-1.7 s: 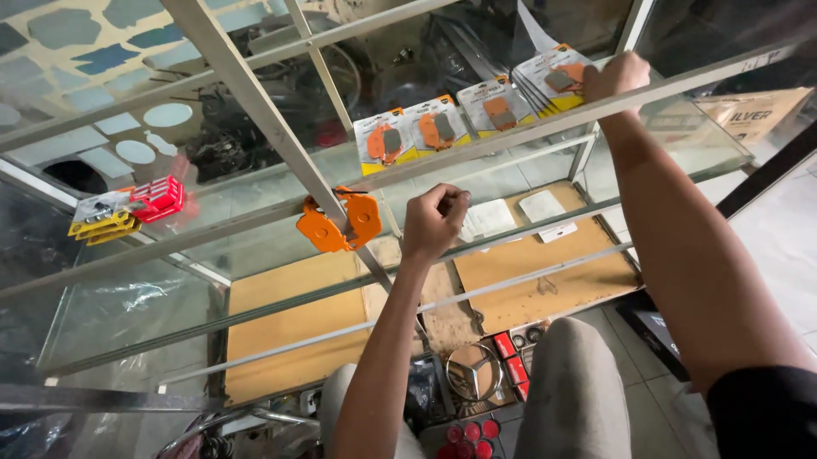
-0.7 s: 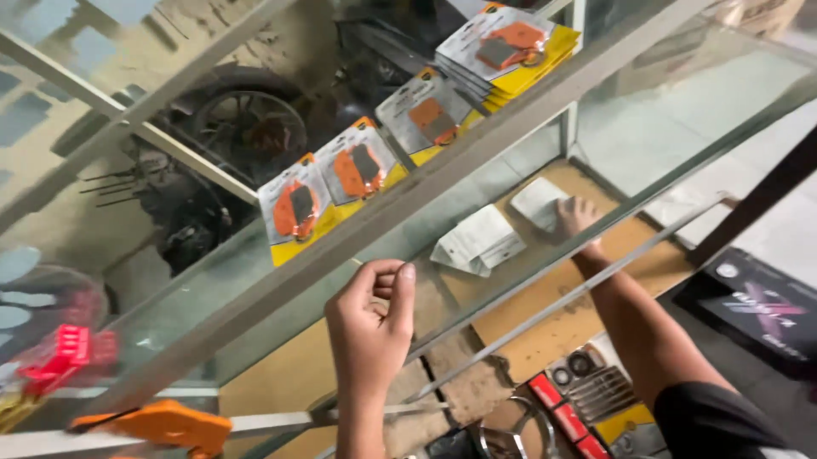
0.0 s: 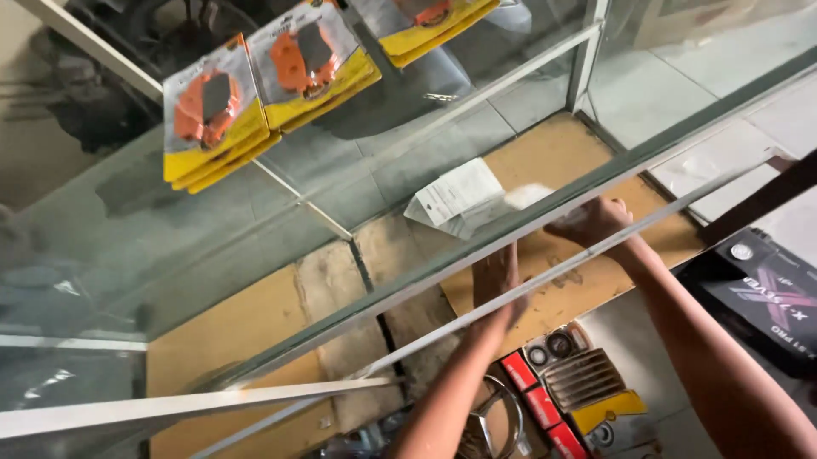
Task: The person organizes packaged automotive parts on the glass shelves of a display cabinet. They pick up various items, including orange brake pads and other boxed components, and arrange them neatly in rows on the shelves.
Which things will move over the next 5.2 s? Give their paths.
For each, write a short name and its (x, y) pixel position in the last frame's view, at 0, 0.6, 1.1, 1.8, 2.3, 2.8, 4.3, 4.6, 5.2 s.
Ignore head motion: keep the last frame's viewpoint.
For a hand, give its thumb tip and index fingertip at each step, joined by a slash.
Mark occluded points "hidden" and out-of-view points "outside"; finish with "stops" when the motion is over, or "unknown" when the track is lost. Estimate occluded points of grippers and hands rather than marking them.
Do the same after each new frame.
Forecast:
brake pad pack with small rectangular orange pad: (526, 204) (414, 231) (410, 239) (429, 248) (411, 262) (411, 266) outside outside (147, 215)
brake pad pack with small rectangular orange pad: (462, 191) (462, 191) (501, 141) (487, 217) hidden hidden hidden hidden hidden
orange brake pad pack with white and yellow card: hidden hidden (465, 182) (465, 182) (465, 182) (497, 170) (583, 172) (358, 27) (300, 40)
left hand: (534, 272)/(511, 232) (433, 240)/(425, 236) (423, 251)/(419, 249) (419, 257)/(424, 249) (412, 274)/(412, 262) (413, 281)/(407, 268) outside/(384, 356) (283, 369)/(261, 322) (218, 197)/(196, 192)
right hand: (548, 231)/(562, 202) (453, 208)/(464, 151) (515, 128)/(509, 125) (500, 202)/(486, 198) (455, 222)/(470, 175) (516, 183)/(518, 177) outside outside (317, 99)/(304, 58)

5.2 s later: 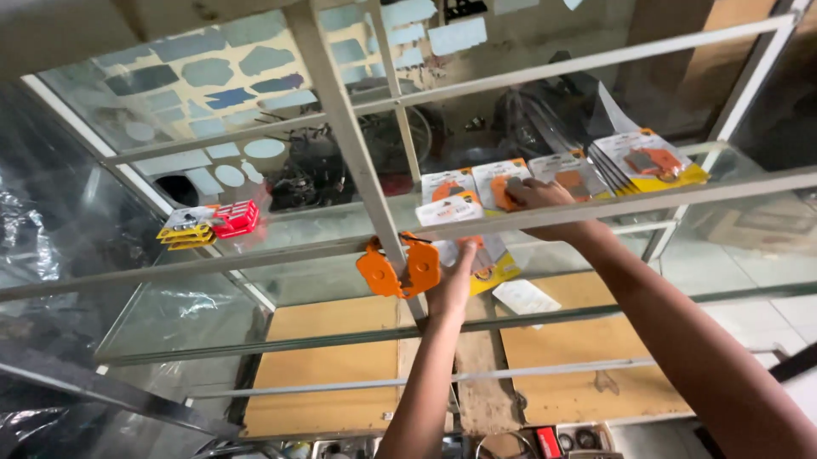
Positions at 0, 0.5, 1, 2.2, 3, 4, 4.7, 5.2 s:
brake pad pack with small rectangular orange pad: (465, 242) (473, 241) (497, 251) (484, 253) (559, 303) (547, 350) (516, 307) (509, 238)
brake pad pack with large curved orange pad: (526, 300) (526, 300) (526, 300) (536, 294) (738, 321) (613, 272) (645, 318) (633, 235)
left hand: (472, 244)/(447, 239) (482, 248)/(462, 234) (498, 250)/(485, 235) (484, 252)/(472, 238) (548, 319)/(550, 292) (542, 365)/(538, 333) (520, 307)/(507, 288) (507, 228)/(493, 212)
right hand: (510, 217)/(509, 199) (514, 213)/(523, 182) (568, 355)/(579, 336) (543, 320)/(545, 312) outside (649, 280)/(633, 266) (659, 314)/(654, 281) (659, 247)/(655, 226)

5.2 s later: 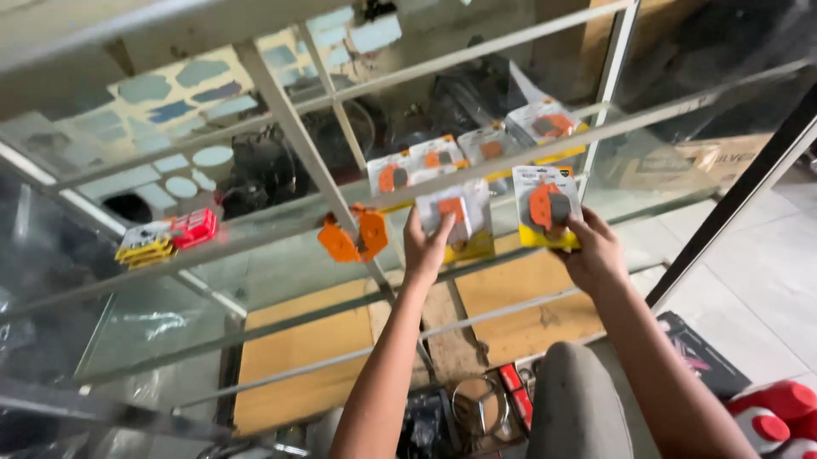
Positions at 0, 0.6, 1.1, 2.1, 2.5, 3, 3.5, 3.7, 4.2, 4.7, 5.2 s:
brake pad pack with small rectangular orange pad: (453, 219) (454, 222) (497, 253) (485, 245) (477, 244) (456, 239) (444, 222) (442, 221) (441, 222) (414, 223) (390, 209)
brake pad pack with small rectangular orange pad: hidden hidden hidden hidden hidden hidden hidden hidden hidden (471, 227) (489, 188)
brake pad pack with large curved orange pad: (546, 207) (562, 188) (555, 191) (546, 190) (498, 177) (383, 179) (374, 182) (372, 182) (381, 172) stops
left hand: (450, 211)/(438, 198) (454, 220)/(440, 203) (489, 269)/(493, 248) (474, 258)/(478, 242) (466, 256)/(470, 238) (446, 245)/(449, 230) (437, 229)/(439, 222) (433, 228)/(435, 221) (428, 222)/(425, 209) (404, 222)/(405, 211) (386, 227)/(387, 218)
right hand: (571, 213)/(568, 196) (579, 217)/(588, 193) (578, 218)/(580, 208) (568, 213)/(568, 201) (522, 198)/(526, 182) (412, 186)/(420, 176) (392, 208)/(390, 182) (388, 209)/(388, 180) (480, 229)/(471, 219) (496, 237)/(486, 226) (508, 210)/(509, 189)

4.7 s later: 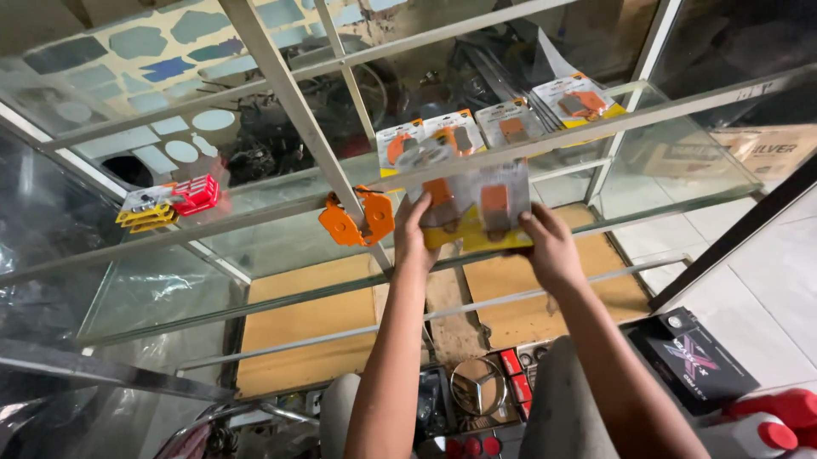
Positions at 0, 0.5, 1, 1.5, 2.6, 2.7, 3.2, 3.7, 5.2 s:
brake pad pack with small rectangular orange pad: (434, 198) (407, 181) (410, 170) (448, 167) (510, 120) (509, 119) (509, 115) (512, 101) (512, 101)
brake pad pack with small rectangular orange pad: (495, 204) (518, 161) (514, 117) (510, 117) hidden hidden hidden hidden hidden
left hand: (423, 197)/(424, 184) (403, 201)/(403, 191) (405, 195)/(405, 182) (443, 191)/(428, 174) (532, 174)/(525, 145) (533, 174)/(523, 145) (518, 162)/(518, 144) (529, 161)/(524, 147) (666, 440)/(652, 432)
right hand: (524, 216)/(513, 204) (539, 186)/(540, 162) (523, 126)/(543, 104) (505, 147)/(522, 125) (544, 129)/(550, 122) (545, 129)/(550, 129) (523, 141)/(529, 125) (574, 113)/(589, 95) (700, 458)/(691, 451)

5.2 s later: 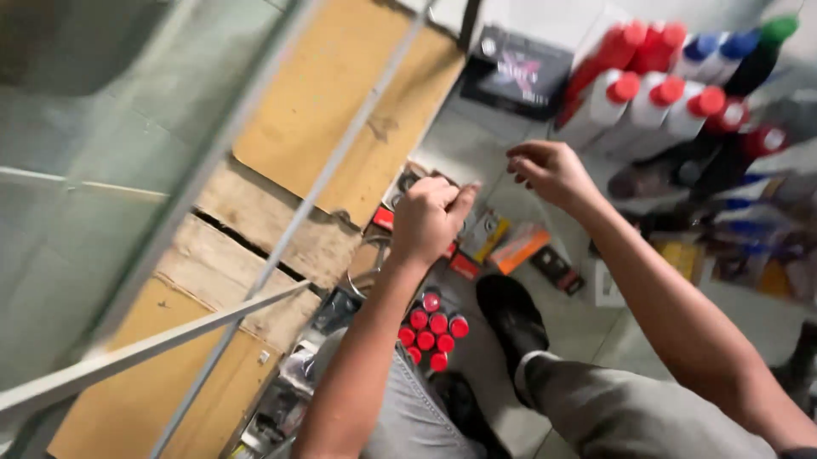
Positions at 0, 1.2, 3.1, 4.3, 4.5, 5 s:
orange and white box: (520, 247) (549, 232) outside outside outside outside
left hand: (478, 192)/(466, 193) (513, 271)/(507, 199) outside outside outside outside
right hand: (517, 160)/(509, 157) (557, 231)/(552, 222) unknown

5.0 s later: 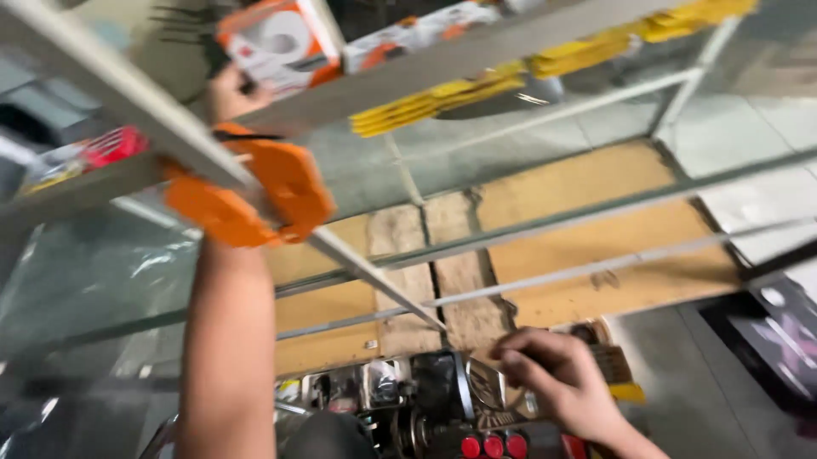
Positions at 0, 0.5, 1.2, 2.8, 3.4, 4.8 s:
orange and white box: (281, 46) hidden hidden hidden (189, 52) hidden
yellow and grey box with bearing picture: hidden hidden (631, 416) outside (187, 205) hidden
left hand: (274, 84)/(270, 64) (523, 382)/(527, 381) (639, 455)/(598, 408) outside/(571, 455) (207, 244)/(174, 214) (370, 340)/(382, 335)
right hand: (512, 357)/(501, 358) (617, 404)/(616, 396) (627, 414)/(642, 403) outside (209, 227)/(200, 160) (545, 314)/(538, 321)

